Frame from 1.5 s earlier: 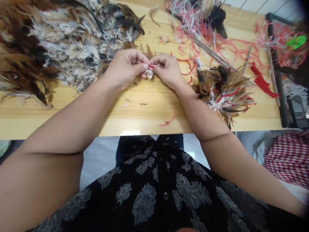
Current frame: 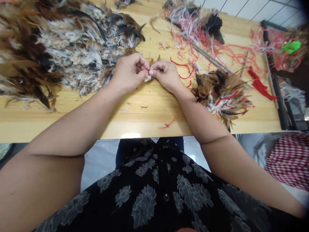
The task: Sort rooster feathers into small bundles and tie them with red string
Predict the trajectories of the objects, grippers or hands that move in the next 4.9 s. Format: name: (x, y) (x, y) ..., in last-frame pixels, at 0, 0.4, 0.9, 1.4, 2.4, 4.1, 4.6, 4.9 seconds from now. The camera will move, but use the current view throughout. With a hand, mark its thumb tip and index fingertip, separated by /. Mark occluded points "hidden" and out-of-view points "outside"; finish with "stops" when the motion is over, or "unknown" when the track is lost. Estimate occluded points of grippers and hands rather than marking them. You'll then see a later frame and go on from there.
small feather bundle tied with red string: (149, 71) (151, 69) (152, 71) (153, 67) (153, 66) (216, 84) hidden hidden
left hand: (150, 73)/(145, 70) (149, 73)/(146, 70) (149, 74)/(146, 71) (149, 73)/(145, 73) (157, 73)/(147, 75) (206, 95)/(209, 94) unknown
right hand: (140, 70)/(147, 74) (139, 67)/(148, 70) (145, 71)/(151, 72) (149, 72)/(153, 72) (150, 70)/(153, 69) unknown

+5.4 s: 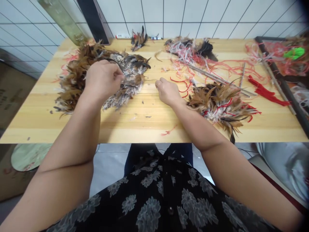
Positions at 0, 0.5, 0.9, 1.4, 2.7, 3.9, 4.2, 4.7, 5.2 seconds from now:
small untied bunch of brown feathers: hidden hidden (142, 70) (151, 78) (150, 78) (149, 77) (150, 77) (151, 79) (148, 81)
left hand: (126, 78)/(121, 79) (141, 85)/(141, 86) (150, 73)/(135, 73) (140, 71)/(132, 74) (153, 81)/(142, 86) (143, 92)/(133, 91) (138, 91)/(134, 93) (151, 84)/(145, 87) (153, 87)/(143, 89)
right hand: (162, 87)/(155, 86) (159, 85)/(155, 84) (141, 83)/(143, 85) (142, 85)/(148, 92) (141, 86)/(146, 91) (141, 84)/(148, 91) (141, 85)/(147, 91) (140, 86)/(147, 92) (142, 88)/(152, 94)

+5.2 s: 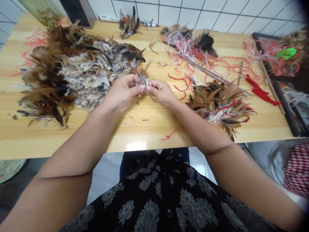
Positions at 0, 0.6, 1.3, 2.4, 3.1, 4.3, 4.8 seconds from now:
small untied bunch of brown feathers: (144, 78) (141, 79) (148, 71) (146, 77) (154, 69) (146, 75) (149, 76)
right hand: (136, 86)/(148, 92) (133, 89)/(144, 93) (138, 75)/(148, 87) (142, 85)/(149, 92) (145, 76)/(149, 86) (139, 84)/(144, 91) (143, 87)/(149, 92)

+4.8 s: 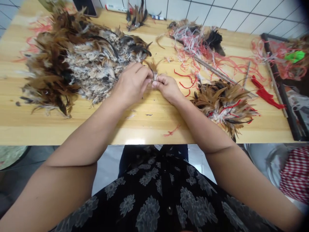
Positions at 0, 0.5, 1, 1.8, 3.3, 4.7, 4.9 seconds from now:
small untied bunch of brown feathers: (154, 71) (151, 71) (145, 70) (139, 61) (154, 63) (152, 64) (152, 66)
left hand: (153, 78)/(146, 79) (154, 80)/(150, 83) (156, 74)/(143, 79) (151, 72)/(139, 76) (144, 79)/(140, 79) (155, 77)/(143, 77) (155, 79)/(144, 77)
right hand: (147, 82)/(153, 88) (149, 81)/(152, 86) (139, 80)/(147, 86) (136, 77)/(146, 84) (145, 68)/(150, 81) (142, 69)/(151, 81) (139, 72)/(151, 81)

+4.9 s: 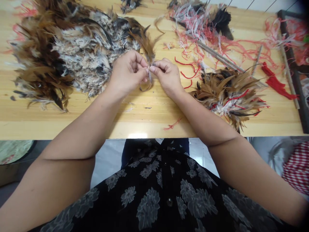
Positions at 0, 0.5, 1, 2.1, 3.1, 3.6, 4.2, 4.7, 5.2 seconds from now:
small untied bunch of brown feathers: (150, 53) (154, 54) (156, 52) (154, 52) (135, 49) (140, 51) (147, 57) (154, 49) (156, 47)
left hand: (154, 69)/(142, 67) (154, 70)/(147, 69) (140, 51)/(128, 53) (155, 61)/(143, 65) (149, 58)/(139, 61) (151, 60)/(138, 66) (156, 70)/(144, 72) (128, 60)/(121, 57) (139, 68)/(131, 65)
right hand: (137, 61)/(151, 72) (140, 62)/(153, 73) (145, 60)/(153, 72) (140, 60)/(153, 73) (138, 67)/(147, 73) (136, 69)/(147, 76) (137, 74)/(151, 78) (142, 60)/(152, 73) (144, 58)/(153, 71)

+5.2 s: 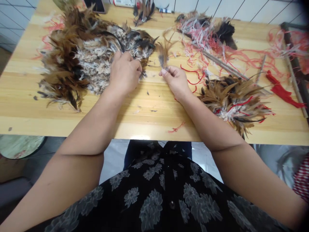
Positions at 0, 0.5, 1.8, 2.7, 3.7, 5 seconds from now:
small untied bunch of brown feathers: (164, 55) (164, 56) (162, 61) (152, 63) (160, 60) (160, 59)
left hand: (146, 74)/(139, 71) (152, 61)/(141, 60) (154, 59)/(143, 57) (160, 72)/(149, 76) (145, 56)/(132, 57) (160, 67)/(144, 73)
right hand: (151, 65)/(159, 77) (151, 66)/(157, 75) (149, 68)/(161, 79) (144, 77)/(154, 83) (149, 68)/(158, 81) (151, 67)/(155, 80)

